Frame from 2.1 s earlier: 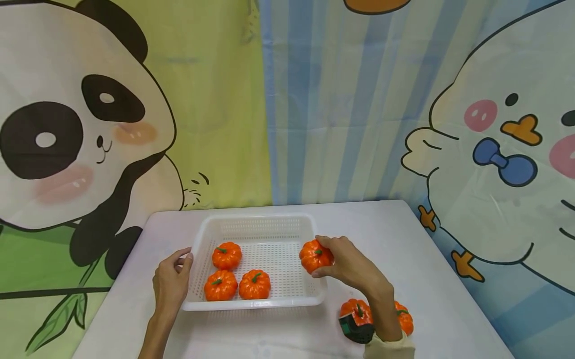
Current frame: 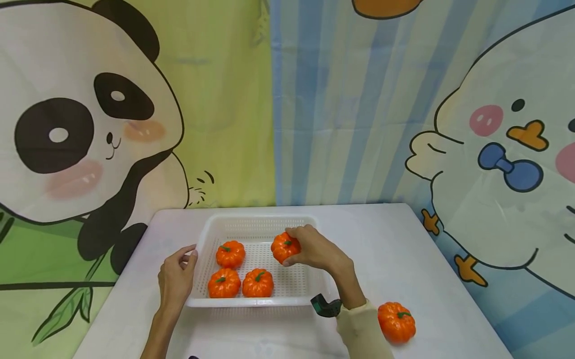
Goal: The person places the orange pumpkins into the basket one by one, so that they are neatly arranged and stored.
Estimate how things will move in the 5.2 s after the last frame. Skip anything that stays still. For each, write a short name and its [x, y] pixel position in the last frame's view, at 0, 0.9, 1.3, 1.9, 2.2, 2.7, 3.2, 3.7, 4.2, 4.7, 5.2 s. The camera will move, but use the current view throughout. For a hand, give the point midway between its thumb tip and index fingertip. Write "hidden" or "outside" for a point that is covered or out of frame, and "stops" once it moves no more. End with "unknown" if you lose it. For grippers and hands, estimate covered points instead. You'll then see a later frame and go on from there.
small orange pumpkin: [286, 248] [276, 247] [274, 247] [268, 248] [267, 248] [264, 250] stops
right hand: [281, 253] [270, 254] [268, 253] [263, 251] [262, 253] [260, 255] [258, 256] [257, 256] [257, 256] [258, 258] [262, 251]

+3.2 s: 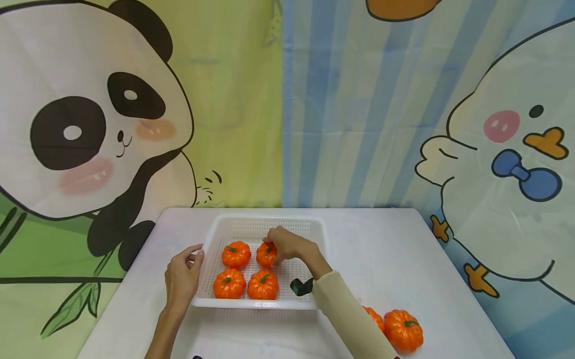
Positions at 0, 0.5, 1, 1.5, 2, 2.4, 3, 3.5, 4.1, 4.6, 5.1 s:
right hand: [264, 258] [262, 257] [263, 257] [264, 259] [268, 253] [276, 250] [303, 254] [323, 262] [341, 272] [351, 290] [356, 309]

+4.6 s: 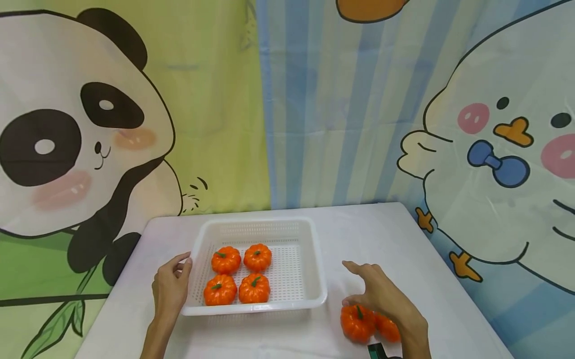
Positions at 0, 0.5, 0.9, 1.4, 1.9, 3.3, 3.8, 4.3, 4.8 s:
small orange pumpkin: [358, 322] [358, 322] [358, 322] [358, 320] [357, 318] [354, 311] [355, 306] [354, 302] [355, 301]
right hand: [340, 286] [347, 304] [349, 314] [353, 321] [353, 321] [349, 313] [350, 310] [348, 306] [348, 305]

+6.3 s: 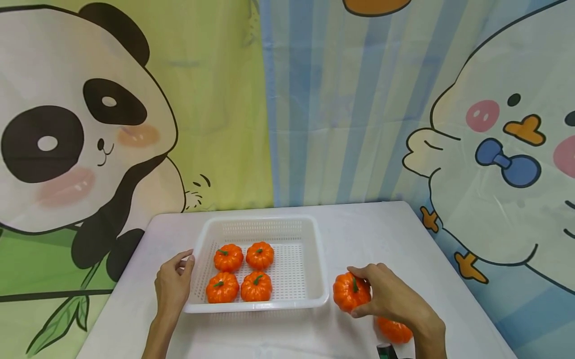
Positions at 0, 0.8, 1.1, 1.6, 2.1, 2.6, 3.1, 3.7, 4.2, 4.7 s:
small orange pumpkin: [351, 292] [345, 288] [342, 286] [335, 284] [326, 281] [323, 280] [312, 279] [304, 278] [300, 279] [298, 279]
right hand: [346, 296] [339, 293] [337, 291] [330, 288] [322, 284] [318, 283] [308, 282] [299, 281] [294, 282] [293, 280]

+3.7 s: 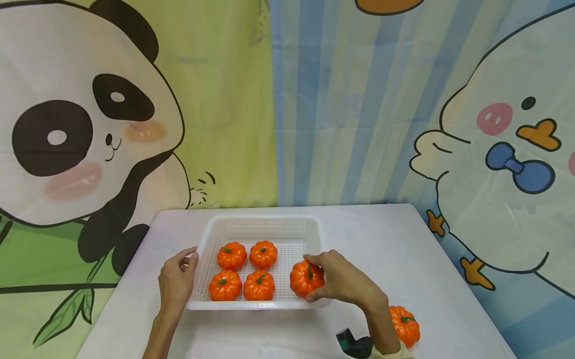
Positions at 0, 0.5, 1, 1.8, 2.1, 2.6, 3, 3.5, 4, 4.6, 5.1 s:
small orange pumpkin: [307, 279] [303, 280] [301, 279] [298, 281] [297, 282] stops
right hand: [302, 281] [297, 283] [295, 281] [294, 284] [294, 285] [294, 289] [290, 291] [291, 291] [293, 291] [292, 290] [295, 278]

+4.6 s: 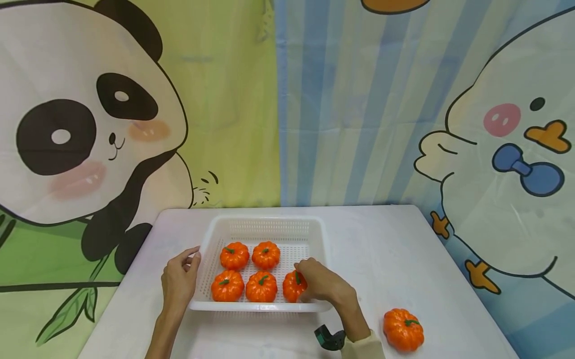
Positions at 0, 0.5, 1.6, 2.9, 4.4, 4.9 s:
right hand: [295, 291] [298, 279] [359, 287] [395, 314] [400, 330] [398, 329]

